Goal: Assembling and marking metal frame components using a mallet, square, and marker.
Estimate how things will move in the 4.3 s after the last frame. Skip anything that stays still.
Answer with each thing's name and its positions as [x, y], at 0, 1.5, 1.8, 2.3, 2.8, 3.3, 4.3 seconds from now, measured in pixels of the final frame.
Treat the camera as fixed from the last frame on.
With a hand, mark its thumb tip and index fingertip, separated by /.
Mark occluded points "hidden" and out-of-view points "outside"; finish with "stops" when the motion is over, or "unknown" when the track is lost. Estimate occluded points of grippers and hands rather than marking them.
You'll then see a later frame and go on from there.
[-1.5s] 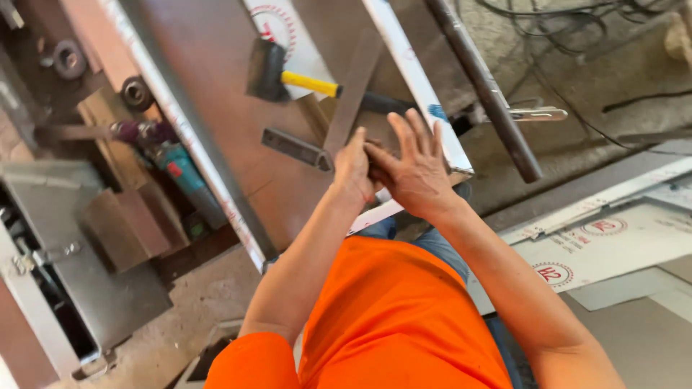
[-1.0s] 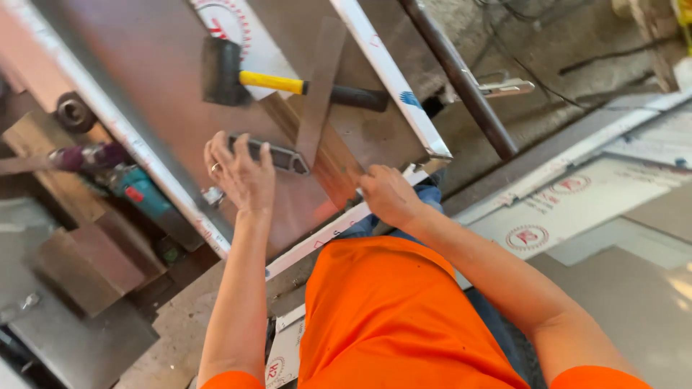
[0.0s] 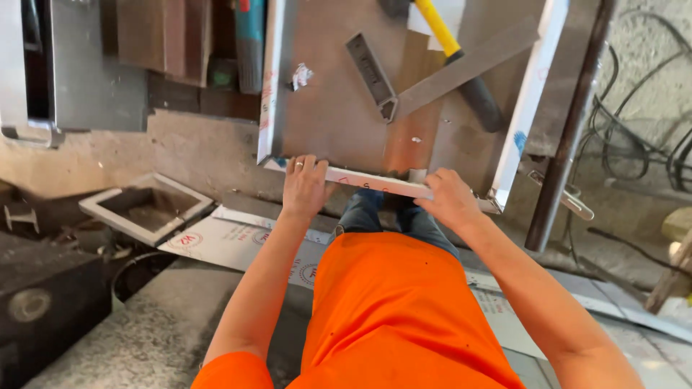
try square with black handle: [416, 95] [455, 106] [435, 117] [342, 133] [333, 225] [297, 215] [494, 234]
small flat metal piece: hidden hidden hidden [452, 170] [385, 234] [320, 237] [458, 246]
large stainless steel tray panel: [400, 81] [655, 88] stops
left hand: [337, 184]/[324, 167] [409, 120]/[424, 105] [391, 136]/[409, 117] [304, 160]/[311, 135] [313, 194]/[330, 202] [331, 214]/[336, 207] [539, 253]/[539, 240]
right hand: [419, 203]/[427, 188] [489, 149]/[518, 142] [484, 155]/[522, 151] [466, 161]/[465, 167] [406, 244]/[402, 241] [338, 257]/[339, 254] [460, 248]/[458, 243]

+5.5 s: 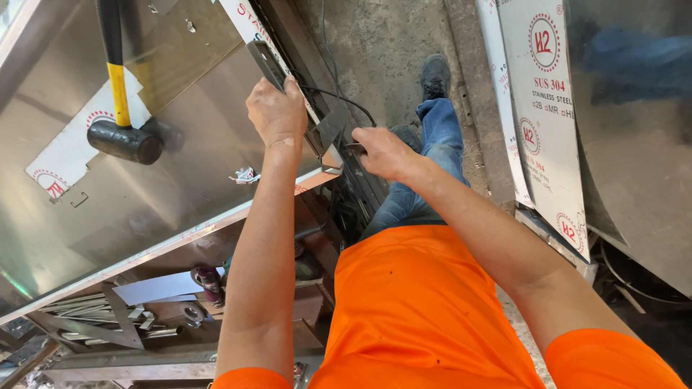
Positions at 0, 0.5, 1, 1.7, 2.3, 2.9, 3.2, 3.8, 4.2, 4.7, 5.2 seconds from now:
try square with black handle: [320, 130] [318, 129] [313, 128] [320, 126] [322, 132] [331, 131] [331, 133] [333, 131] [332, 134] [304, 182] [301, 182]
small flat metal piece: [354, 148] [341, 154] [337, 154] [346, 174] [379, 120] [376, 132] [346, 150] [332, 160] [378, 123] [371, 194] [279, 145]
left hand: [290, 77]/[281, 86] [291, 78]/[283, 91] [291, 78]/[281, 87] [289, 77]/[279, 86] [288, 85]/[290, 84] [300, 87]/[295, 88] [302, 90]/[295, 90] [306, 86]/[296, 89] [303, 88]/[292, 94] [280, 131]/[284, 135] [226, 191]/[254, 167]
right hand: [361, 152]/[360, 143] [346, 141]/[343, 151] [345, 140]/[345, 147] [347, 165]/[350, 175] [385, 112]/[378, 112] [375, 120]/[372, 125] [349, 155]/[350, 146] [338, 161]/[338, 153] [386, 134]/[385, 129] [380, 204]/[376, 195] [278, 148]/[277, 142]

